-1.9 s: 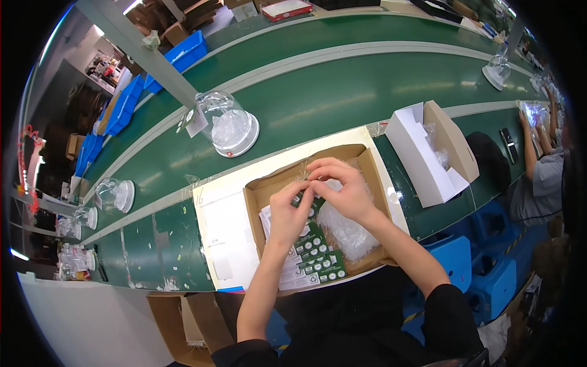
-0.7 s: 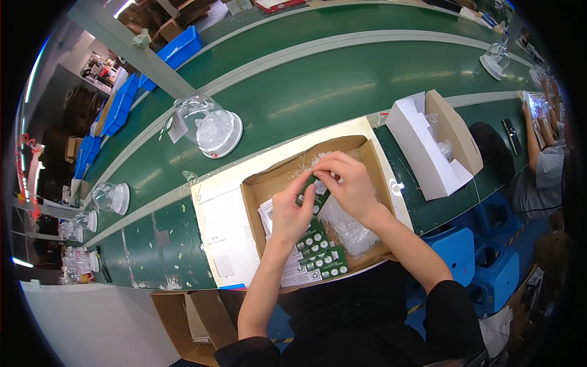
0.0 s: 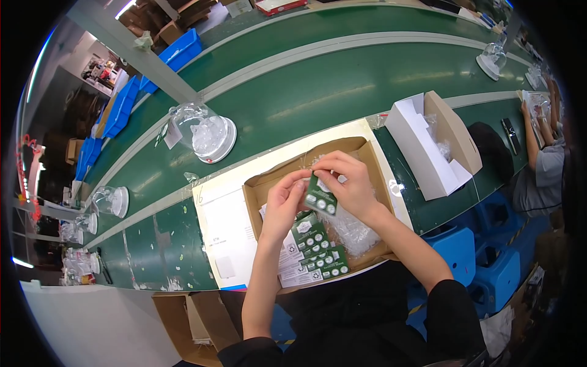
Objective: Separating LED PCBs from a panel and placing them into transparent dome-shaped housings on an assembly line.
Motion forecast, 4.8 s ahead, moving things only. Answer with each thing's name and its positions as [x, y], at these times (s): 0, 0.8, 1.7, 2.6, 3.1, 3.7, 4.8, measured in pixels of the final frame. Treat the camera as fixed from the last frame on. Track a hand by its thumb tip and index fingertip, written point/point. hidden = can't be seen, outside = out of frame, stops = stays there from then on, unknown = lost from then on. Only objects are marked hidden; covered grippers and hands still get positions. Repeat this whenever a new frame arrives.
green hang tag: [322, 195] [326, 202] [316, 206] stops
left hand: [302, 181]/[310, 174] [306, 185]/[309, 189] [294, 178]/[301, 177] [301, 180]/[301, 176] [300, 182]/[301, 176] [301, 183]/[302, 176] [309, 183]/[306, 175]
right hand: [319, 174]/[317, 167] [319, 174]/[314, 171] [313, 176]/[309, 175] [312, 178]/[307, 172] [313, 178]/[308, 172] [313, 179]/[310, 173] [316, 185]/[315, 181]

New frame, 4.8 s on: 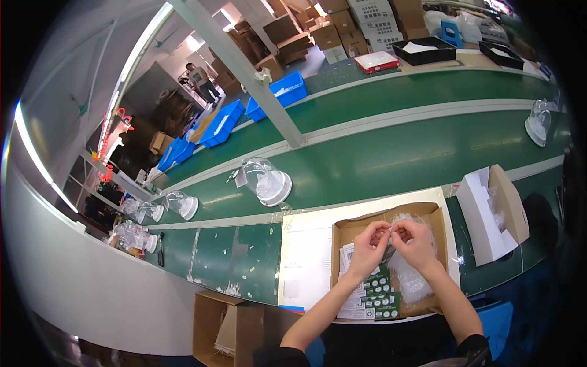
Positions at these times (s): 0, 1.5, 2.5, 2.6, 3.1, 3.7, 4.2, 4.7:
right hand: [394, 235]/[394, 232] [395, 233]/[396, 231] [398, 232]/[402, 233] [401, 227]/[404, 228] [402, 224]/[403, 226] [401, 223]/[403, 224] [397, 224]/[399, 224] [397, 228]/[399, 228]

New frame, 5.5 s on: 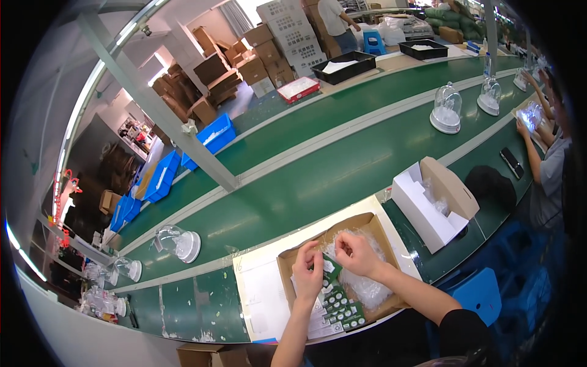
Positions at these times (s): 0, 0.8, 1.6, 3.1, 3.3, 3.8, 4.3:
left hand: [320, 253]/[317, 242] [325, 255]/[324, 251] [325, 255]/[329, 251] stops

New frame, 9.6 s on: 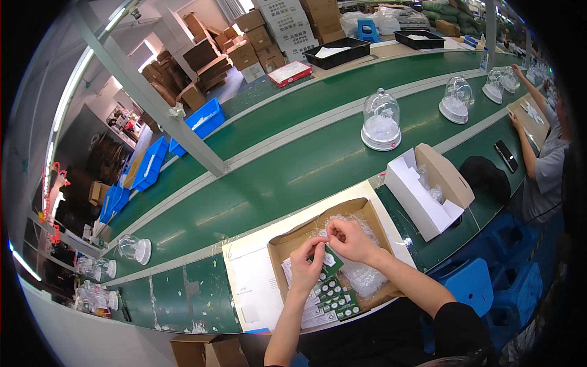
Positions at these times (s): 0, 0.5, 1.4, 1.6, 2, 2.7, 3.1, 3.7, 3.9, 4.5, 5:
green hang tag: [329, 261] [329, 261] [326, 258] [318, 259] [314, 260] [327, 260] [336, 209] [337, 134] [334, 125] [331, 122] [326, 134]
clear plastic loop fastener: [327, 239] [327, 238] [327, 235] [317, 236] [313, 238] [322, 233] [345, 183] [344, 109] [341, 104] [334, 106] [332, 107]
right hand: [329, 238]/[332, 237] [328, 238]/[332, 237] [333, 231]/[336, 229] [331, 229]/[332, 227] [334, 223]/[337, 226] [325, 221]/[329, 216] [341, 180]/[346, 175] [339, 118]/[345, 118] [338, 113]/[343, 114] [335, 113]/[340, 113] [332, 118]/[338, 121]

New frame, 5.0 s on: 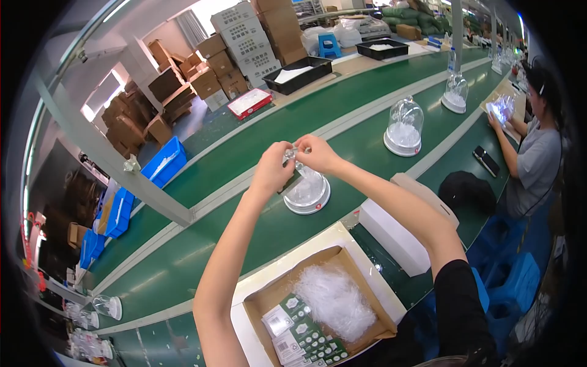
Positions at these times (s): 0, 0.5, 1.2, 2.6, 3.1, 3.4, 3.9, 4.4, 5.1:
green hang tag: [290, 182] [279, 191] [220, 267] stops
clear plastic loop fastener: [293, 150] [282, 156] [221, 248] stops
green hang tag: hidden hidden [297, 310] [281, 319] [272, 300] [263, 293] [268, 294] [284, 306] [287, 307]
clear plastic loop fastener: hidden hidden hidden hidden [289, 277] [294, 277] [287, 272] [290, 260] [282, 278]
left hand: [291, 157]/[288, 147] [290, 163]/[293, 151] [298, 284]/[290, 268] [271, 322]/[265, 315] [259, 298]/[263, 292] [262, 302]/[266, 291] [268, 298]/[269, 290] [279, 296]/[272, 296] [280, 295]/[280, 292]
right hand: [296, 155]/[303, 157] [290, 158]/[295, 161] [320, 252]/[314, 241] [335, 289]/[336, 285] [295, 273]/[297, 270] [297, 275]/[303, 272] [292, 275]/[292, 271] [292, 267]/[289, 253] [287, 280]/[285, 274]

